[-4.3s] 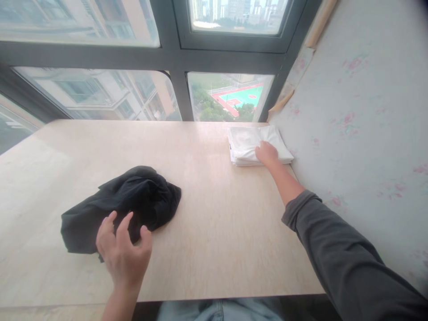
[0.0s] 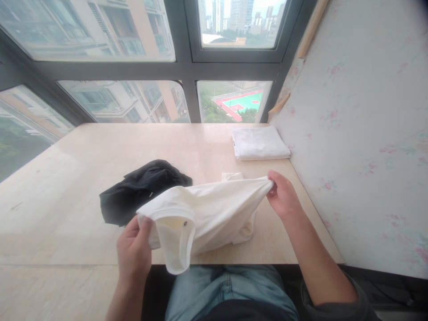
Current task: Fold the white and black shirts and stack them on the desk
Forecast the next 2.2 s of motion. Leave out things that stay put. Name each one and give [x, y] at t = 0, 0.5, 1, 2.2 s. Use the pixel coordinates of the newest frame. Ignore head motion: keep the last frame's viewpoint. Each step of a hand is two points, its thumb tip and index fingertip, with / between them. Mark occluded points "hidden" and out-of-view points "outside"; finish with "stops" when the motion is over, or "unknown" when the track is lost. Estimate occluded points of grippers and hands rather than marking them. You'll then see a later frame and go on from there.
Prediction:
cream white shirt: [204, 214] [136, 174] [157, 201] [145, 193]
right hand: [268, 172]/[272, 182] [263, 146]/[255, 150] [209, 177]/[203, 177] [262, 145]/[262, 146]

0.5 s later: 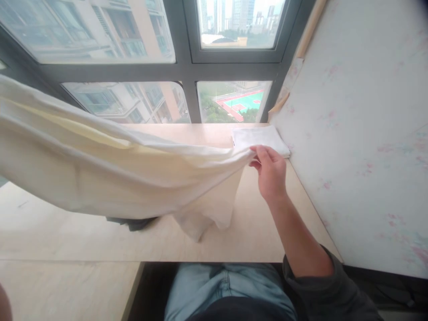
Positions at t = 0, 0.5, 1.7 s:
cream white shirt: [134, 174] [156, 200] [145, 193]
right hand: [258, 146]/[251, 150] [208, 177]/[202, 177] [261, 144]/[261, 146]

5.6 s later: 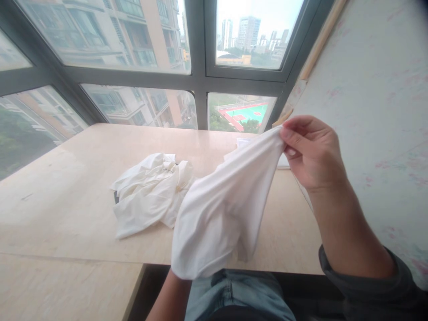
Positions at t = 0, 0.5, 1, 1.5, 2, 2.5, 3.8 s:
white shirt with dark trim: [224, 210] [214, 166] [154, 184] [147, 191] stops
bright white shirt: [282, 160] [282, 160] [282, 160] [282, 160] [254, 142] [257, 142] [252, 138]
right hand: [282, 132]/[286, 128] [304, 75]/[302, 78] [180, 153]/[171, 147] [255, 156]/[257, 150] [266, 155]/[264, 156] [264, 154]/[263, 156] [265, 154]/[270, 156]

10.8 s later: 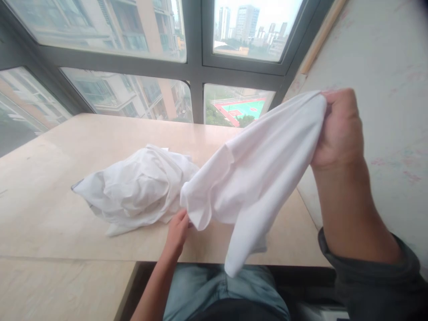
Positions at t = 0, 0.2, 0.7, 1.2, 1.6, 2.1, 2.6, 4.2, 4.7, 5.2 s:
bright white shirt: [254, 178] [257, 174] [186, 122] [160, 188] [156, 199] [156, 189] [170, 223] stops
off-white shirt: hidden hidden [253, 150] [253, 150] [257, 147] [256, 146] [284, 121] [252, 211] [196, 130] [144, 173]
left hand: [193, 209]/[195, 216] [196, 209]/[196, 200] unknown
right hand: [322, 88]/[324, 109] [282, 82]/[285, 102] [226, 16]/[223, 60] [261, 142]/[259, 141] [258, 153]/[257, 152] [264, 148]/[263, 151] [314, 75]/[309, 77] [309, 63]/[295, 76] outside [171, 145]/[163, 144]

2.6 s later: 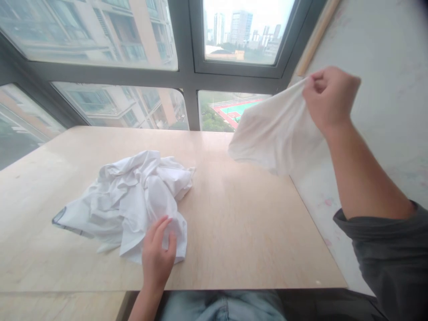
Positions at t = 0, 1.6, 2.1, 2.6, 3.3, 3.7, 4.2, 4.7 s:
off-white shirt: [281, 134] hidden [178, 154] [133, 194] [129, 187] [123, 185] [117, 185] [117, 185]
right hand: [311, 80]/[306, 82] [305, 75]/[289, 90] outside [162, 160]/[154, 160] [267, 202]/[263, 201] [263, 201]/[258, 202] stops

